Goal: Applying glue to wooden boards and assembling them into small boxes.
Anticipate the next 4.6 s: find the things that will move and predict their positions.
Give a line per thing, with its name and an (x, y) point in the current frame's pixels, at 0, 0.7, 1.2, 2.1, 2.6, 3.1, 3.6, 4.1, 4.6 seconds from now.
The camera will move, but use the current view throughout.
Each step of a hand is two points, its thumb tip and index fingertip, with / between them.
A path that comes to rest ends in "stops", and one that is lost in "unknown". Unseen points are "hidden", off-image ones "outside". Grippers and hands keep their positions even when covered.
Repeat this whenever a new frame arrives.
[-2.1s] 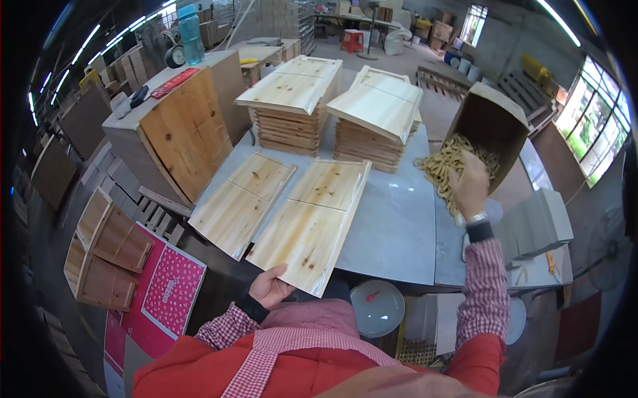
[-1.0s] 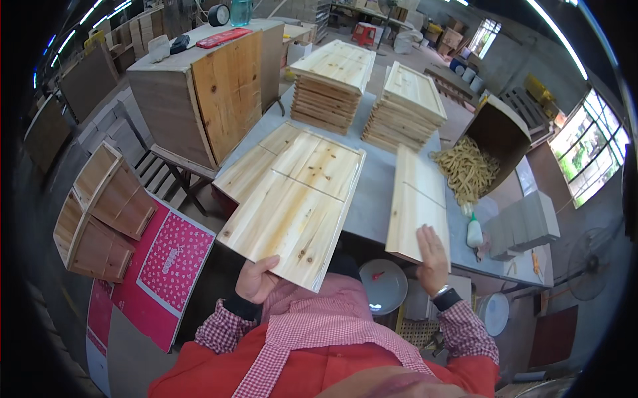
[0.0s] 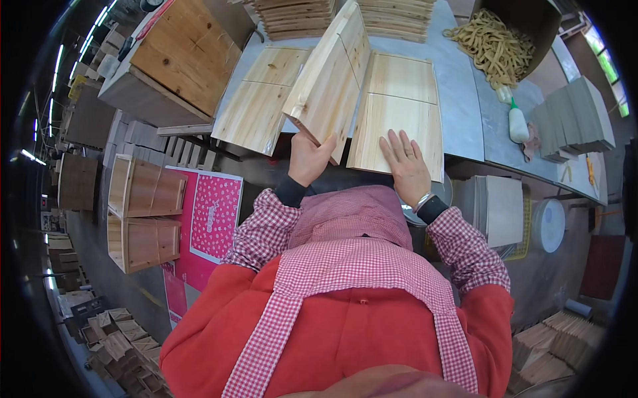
wide knotty wooden panel with a yellow streak: (331, 80) (338, 78) (332, 83) (358, 76) (337, 93) (331, 97) (336, 98) (358, 90) (356, 80)
narrow pale wooden panel: (401, 112) (401, 115) (407, 125) stops
small thin plywood square: hidden hidden hidden (602, 125) (419, 58) (411, 50) (412, 49) (413, 39) (410, 32)
left hand: (334, 138)/(330, 125) (341, 141)/(338, 129) (334, 145)/(328, 131) (349, 130)/(340, 116) (346, 145)/(343, 135) (344, 148)/(341, 137) (344, 155)/(341, 146) (362, 157)/(353, 139) (359, 146)/(353, 128)
right hand: (401, 165)/(385, 139) (408, 162)/(406, 136) (523, 136)/(523, 139) unknown

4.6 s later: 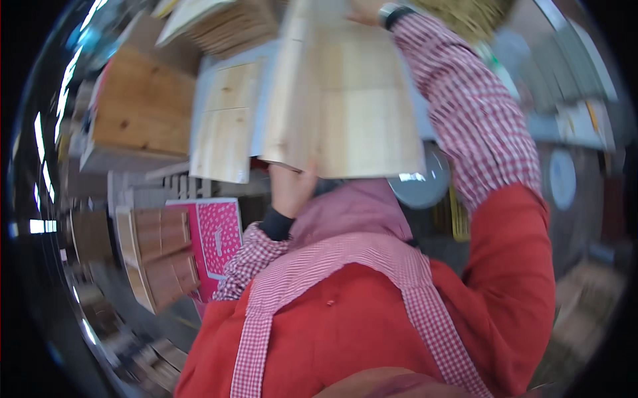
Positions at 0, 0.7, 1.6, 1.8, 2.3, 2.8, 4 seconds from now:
wide knotty wooden panel with a yellow streak: (295, 85) (287, 88) (296, 99) (296, 101) (296, 106) (296, 102) (291, 94)
wide knotty wooden panel: (190, 5) (190, 5) hidden hidden hidden hidden outside
larger thin plywood sheet: hidden (499, 168) (362, 68) (355, 69) (350, 73) (351, 63) (342, 60)
left hand: (312, 155)/(301, 138) (298, 195)/(286, 167) (321, 153)/(314, 142) (322, 156)/(316, 146) (323, 158)/(318, 150) (324, 157)/(319, 150) (181, 28)/(199, 28)
right hand: (343, 10)/outside (500, 194)/(503, 207) (405, 42)/(401, 32) (397, 40)/(392, 31) (384, 38)/(382, 29) (381, 34)/(382, 28) (376, 32)/(379, 5)

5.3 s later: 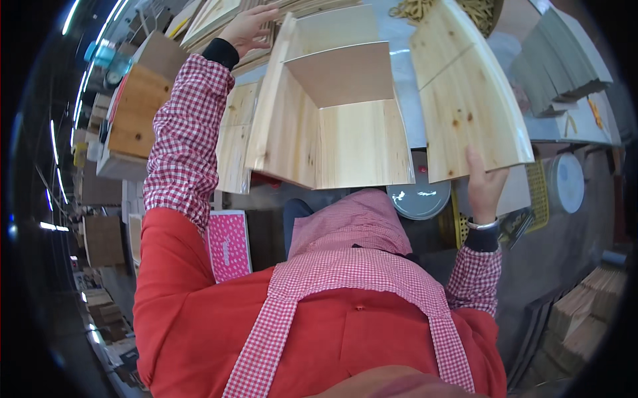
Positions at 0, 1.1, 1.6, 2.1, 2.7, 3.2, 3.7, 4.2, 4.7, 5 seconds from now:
wide knotty wooden panel with a yellow streak: (284, 114) (266, 124) (268, 124) (274, 127) (274, 127) (274, 127) (274, 127) (273, 141) (266, 144) (288, 122)
narrow pale wooden panel: (361, 134) (361, 134) (361, 134) (361, 134) (361, 134) (361, 134) (361, 134) (341, 145) (359, 140) (374, 133)
wide knotty wooden panel: (467, 90) (394, 94) (383, 97) (393, 96) (398, 94) (398, 94) (404, 93) (417, 94) (426, 100) (442, 90)
small thin plywood square: (334, 30) (321, 33) (322, 33) (327, 34) (327, 34) (327, 34) hidden hidden hidden (364, 14)
larger thin plywood sheet: (344, 76) (344, 76) (344, 76) (344, 76) (331, 84) (329, 83) (327, 84) (330, 87) (351, 79) (368, 67)
left hand: (274, 12)/(280, 10) (281, 27)/(285, 29) (286, 28)/(290, 27) (299, 39)/(303, 32) (306, 63)/(307, 62) (308, 63)/(307, 61) (304, 63)/(303, 62) (273, 112)/(284, 110) (294, 140)/(299, 129) (313, 127)/(313, 125)
right hand: (476, 148)/(491, 132) (398, 181)/(401, 151) (389, 178)/(394, 169) (397, 173)/(402, 165) (401, 166)/(406, 162) (404, 163)/(408, 153) (406, 166)/(415, 143) (435, 167)/(433, 151) (451, 156)/(453, 141) (456, 155)/(456, 140)

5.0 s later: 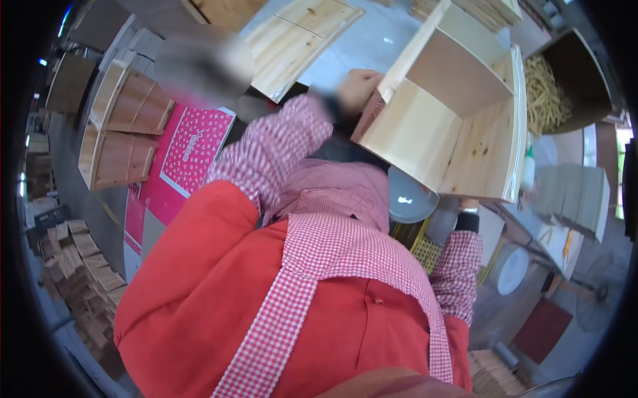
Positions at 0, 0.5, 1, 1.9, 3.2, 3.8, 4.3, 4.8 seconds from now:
wide knotty wooden panel with a yellow streak: (399, 72) (371, 119) stops
narrow pale wooden panel: (417, 124) (410, 145) stops
narrow knotty wooden panel: (294, 42) (267, 51) outside (466, 76) (497, 106) (506, 105) (474, 77) (474, 77)
wide knotty wooden panel: (493, 134) (476, 183) stops
left hand: (385, 86)/(382, 83) (248, 67)/(257, 60) (384, 8)/outside (394, 110)/(404, 59) (364, 84)/(380, 60) (356, 92)/(379, 68) (322, 88)/(322, 57) (305, 95)/(299, 71)
right hand: (456, 182)/(462, 170) (505, 196)/(507, 190) (487, 197)/(517, 181) (502, 145)/(491, 108) (482, 161)/(499, 135) (499, 188)/(516, 170) (525, 116)/(534, 114) unknown

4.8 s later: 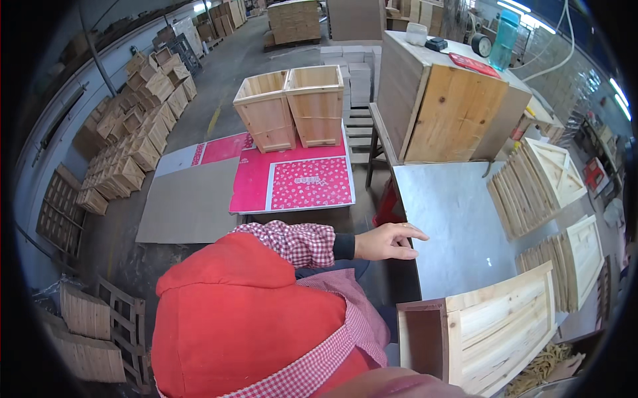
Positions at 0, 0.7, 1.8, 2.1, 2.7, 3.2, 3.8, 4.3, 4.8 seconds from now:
tan rubber band: hidden hidden (399, 347) (476, 329) (465, 320) (476, 320) (490, 320) (537, 314) hidden
left hand: (413, 257)/(426, 240) (455, 270)/(483, 244) (389, 284)/(400, 288) (396, 275)/(411, 280) outside outside (443, 333)/(478, 317) (435, 308)/(466, 299) (430, 322)/(460, 310)

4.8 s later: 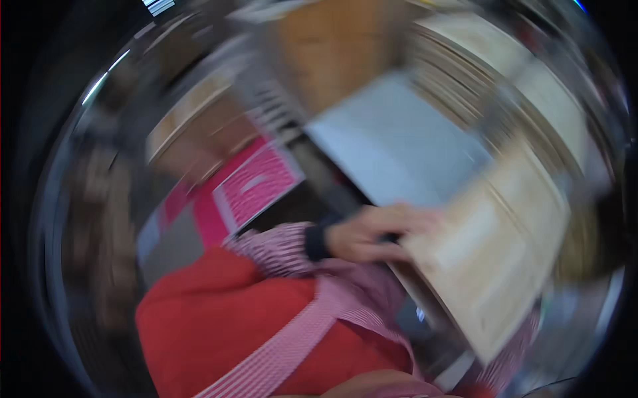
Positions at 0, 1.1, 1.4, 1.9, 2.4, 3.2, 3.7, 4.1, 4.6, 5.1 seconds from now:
narrow knotty wooden panel: (488, 244) (488, 244) (488, 244) (488, 244) (488, 244) (488, 244) (488, 244) (496, 244) (470, 319) (490, 235)
tan rubber band: hidden (520, 204) (520, 204) (520, 204) (520, 204) (520, 204) (520, 204) (510, 204) (493, 187) (464, 216)
tan rubber band: hidden (603, 201) (484, 288) (409, 350) (418, 287) (444, 266) (461, 250) (450, 251) (419, 295) (439, 248)
left hand: (405, 259)/(430, 229) (439, 265)/(456, 189) (422, 336)/(452, 301) (286, 366)/(303, 336) (362, 233)/(373, 233) (364, 225)/(387, 228) (463, 139)/(465, 147) (495, 170)/(478, 163) (508, 157)/(493, 169) (452, 146)/(446, 147)
right hand: (531, 233)/(534, 227) (604, 226)/(602, 213) (467, 319)/(470, 314) (467, 370)/(468, 380) (468, 345)/(467, 350) (459, 323)/(466, 319) (557, 279)/(552, 266) (546, 230)/(542, 231) (574, 264)/(572, 254) (512, 231)/(544, 233)

